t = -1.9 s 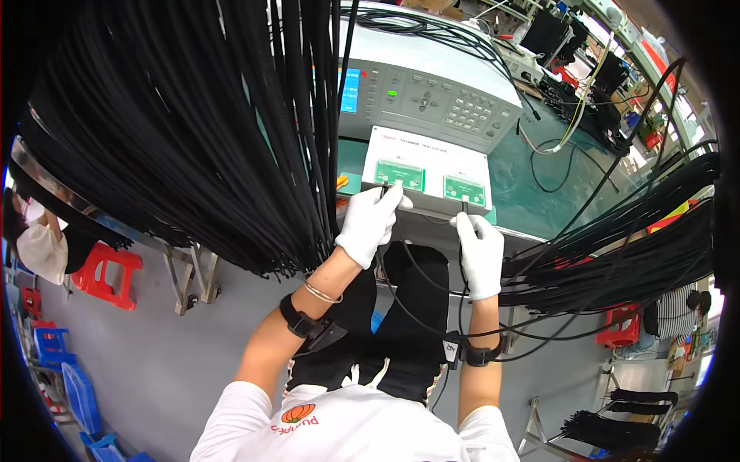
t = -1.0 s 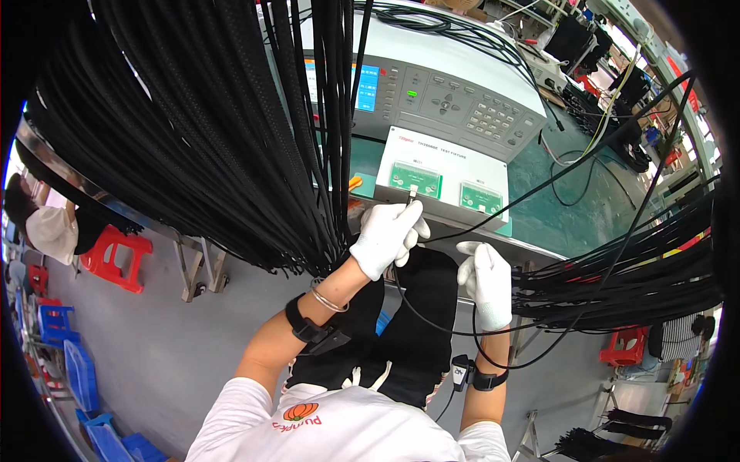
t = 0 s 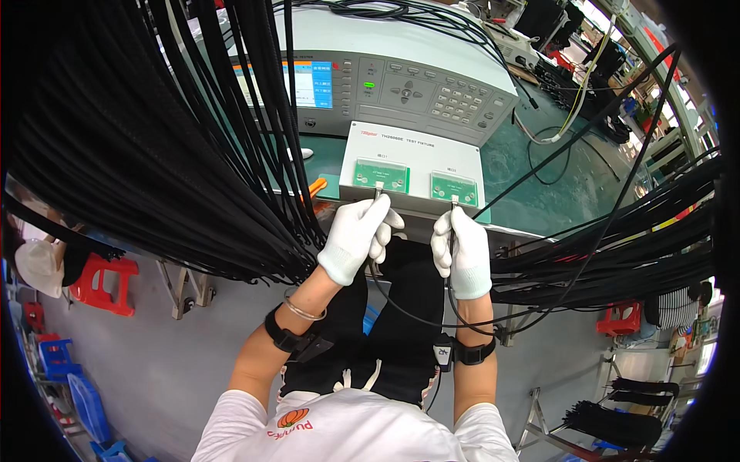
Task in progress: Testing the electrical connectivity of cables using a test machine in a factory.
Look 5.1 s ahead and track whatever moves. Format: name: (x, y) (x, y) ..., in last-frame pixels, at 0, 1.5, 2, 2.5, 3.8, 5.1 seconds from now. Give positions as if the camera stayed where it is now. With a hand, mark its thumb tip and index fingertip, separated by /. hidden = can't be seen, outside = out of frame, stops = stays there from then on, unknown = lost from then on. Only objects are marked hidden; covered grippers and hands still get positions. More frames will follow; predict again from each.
black braided cable: (555, 155) (399, 287) (399, 287) (399, 287) (412, 277) hidden
black braided cable: hidden (272, 11) (479, 146) (512, 261) (527, 195) (485, 152)
left hand: (383, 199)/(395, 222) (381, 319)/(386, 285) (367, 275)/(373, 255) (357, 263)/(370, 258) (386, 195)/(391, 219) (379, 186)/(407, 223)

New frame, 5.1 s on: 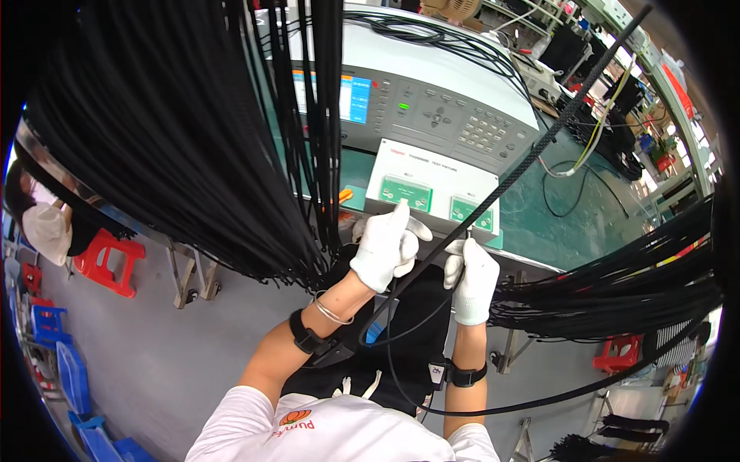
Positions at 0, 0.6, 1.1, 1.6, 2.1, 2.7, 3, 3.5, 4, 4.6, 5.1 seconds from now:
black braided cable: (509, 180) (487, 183) (386, 307) (386, 307) (386, 307) (386, 307) (386, 307) (386, 307) (386, 307) (437, 295) (441, 291)
black braided cable: hidden hidden hidden outside (520, 122) (532, 215) (548, 239) (579, 243) (622, 252) (596, 251) (615, 234)
left hand: (402, 203)/(424, 240) (384, 229)/(401, 231) (456, 333)/(478, 301) (402, 310)/(425, 286) (376, 290)/(405, 253) (360, 270)/(373, 275) (367, 284)/(377, 289) (391, 289)/(392, 281) (397, 264)/(395, 232) (405, 212)/(406, 235) (400, 223)/(408, 243)
right hand: (472, 240)/(448, 249) (474, 236)/(447, 238) (518, 298)/(554, 250) outside (603, 78)/(623, 62) (381, 356)/(367, 349) (400, 329)/(393, 314) (403, 281)/(403, 267) (412, 278)/(417, 251) (471, 234)/(462, 247) (477, 251)/(459, 260)

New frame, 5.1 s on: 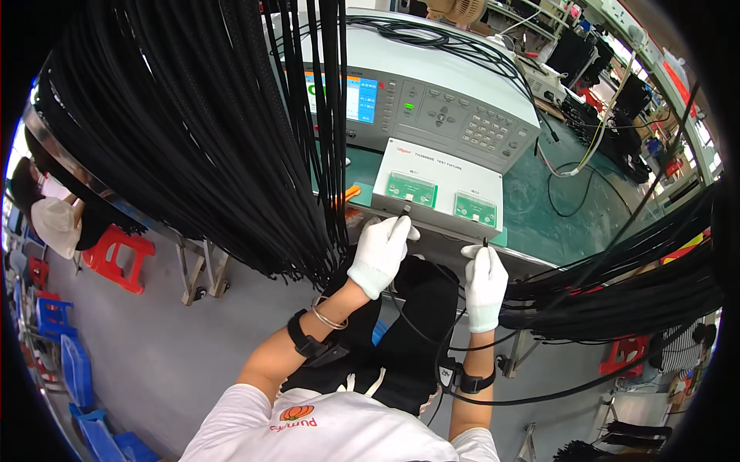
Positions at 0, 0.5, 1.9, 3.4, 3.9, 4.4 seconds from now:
black braided cable: (619, 231) (598, 229) (413, 277) stops
black braided cable: hidden hidden hidden (528, 176) (545, 212) (589, 294)
left hand: (406, 219)/(413, 239) (410, 207)/(425, 235) (465, 337)/(485, 298) (362, 273)/(383, 282) (365, 294)/(373, 304) (360, 297)/(370, 309)
right hand: (482, 248)/(464, 257) (480, 235)/(450, 251) unknown

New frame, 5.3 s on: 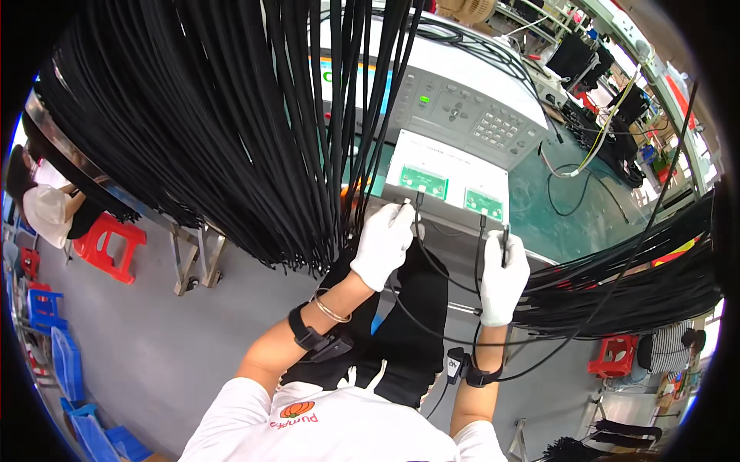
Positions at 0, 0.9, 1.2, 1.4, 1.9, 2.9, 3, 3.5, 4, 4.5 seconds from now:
black braided cable: (624, 268) (617, 243) (626, 249) (628, 257) (609, 263) (415, 221) stops
black braided cable: hidden hidden hidden hidden hidden outside outside (553, 155) (545, 208) (585, 240)
left hand: (410, 210)/(417, 223) (417, 204)/(426, 229) (418, 195)/(432, 225) (419, 189)/(436, 220) (419, 241)/(413, 210) (404, 282)/(431, 255) (393, 277)/(426, 250) (449, 192)/(465, 136) (377, 252)/(395, 260) (389, 281)/(393, 256)
right hand: (493, 241)/(491, 240) (477, 237)/(461, 243) (477, 233)/(462, 240) (479, 231)/(463, 240) (488, 230)/(472, 234) outside unknown

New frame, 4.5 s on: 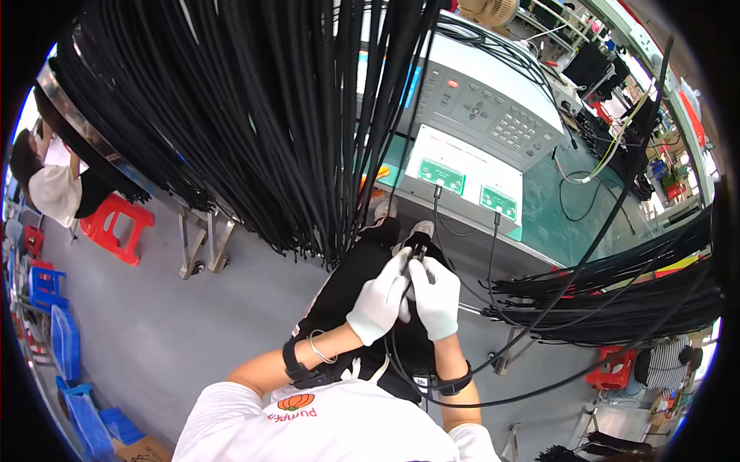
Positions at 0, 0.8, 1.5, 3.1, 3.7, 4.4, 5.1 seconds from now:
black braided cable: (595, 243) (602, 223) (591, 230) (599, 219) (439, 264) stops
black braided cable: hidden hidden hidden hidden hidden (494, 44) (565, 217)
left hand: (400, 273)/(406, 249) (437, 192)/(442, 215) (437, 220)/(436, 232) (443, 201)/(441, 229) (479, 323)/(504, 287) (423, 239)/(453, 186) (379, 248)/(395, 258)
right hand: (414, 268)/(409, 267) (495, 222)/(485, 236) (491, 241)/(482, 251) (490, 227)/(478, 237) (560, 307)/(588, 254) unknown

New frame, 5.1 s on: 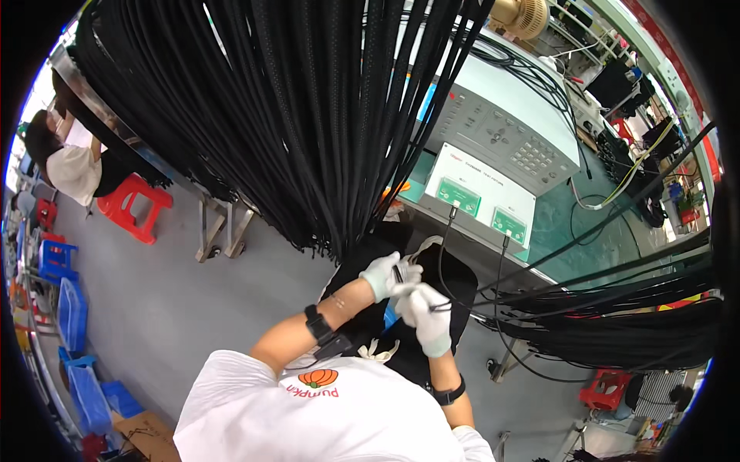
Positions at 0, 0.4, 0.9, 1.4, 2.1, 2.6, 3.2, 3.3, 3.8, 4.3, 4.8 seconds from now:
black braided cable: (443, 275) (443, 275) (443, 275) (457, 290) (458, 288) hidden hidden hidden hidden hidden hidden
black braided cable: (572, 243) (615, 257) (607, 345) (590, 248) (599, 244) (603, 260) (600, 271) (595, 271) (596, 275) (456, 271) hidden
left hand: (394, 251)/(408, 261) (399, 258)/(409, 246) (433, 243)/(439, 238) (448, 219)/(451, 235) (450, 222)/(447, 241) (447, 220)/(457, 245) (451, 207)/(459, 240) (450, 207)/(459, 241) (435, 244)/(440, 228) (481, 340)/(507, 306) (430, 294)/(455, 271)
right hand: (412, 295)/(396, 293) (419, 291)/(421, 277) (512, 269)/(504, 266) (504, 248)/(495, 255) (501, 248)/(491, 265) (502, 260)/(485, 262) (503, 251)/(485, 254) (502, 249)/(484, 252) (505, 246)/(486, 249) (596, 287)/(635, 269) outside

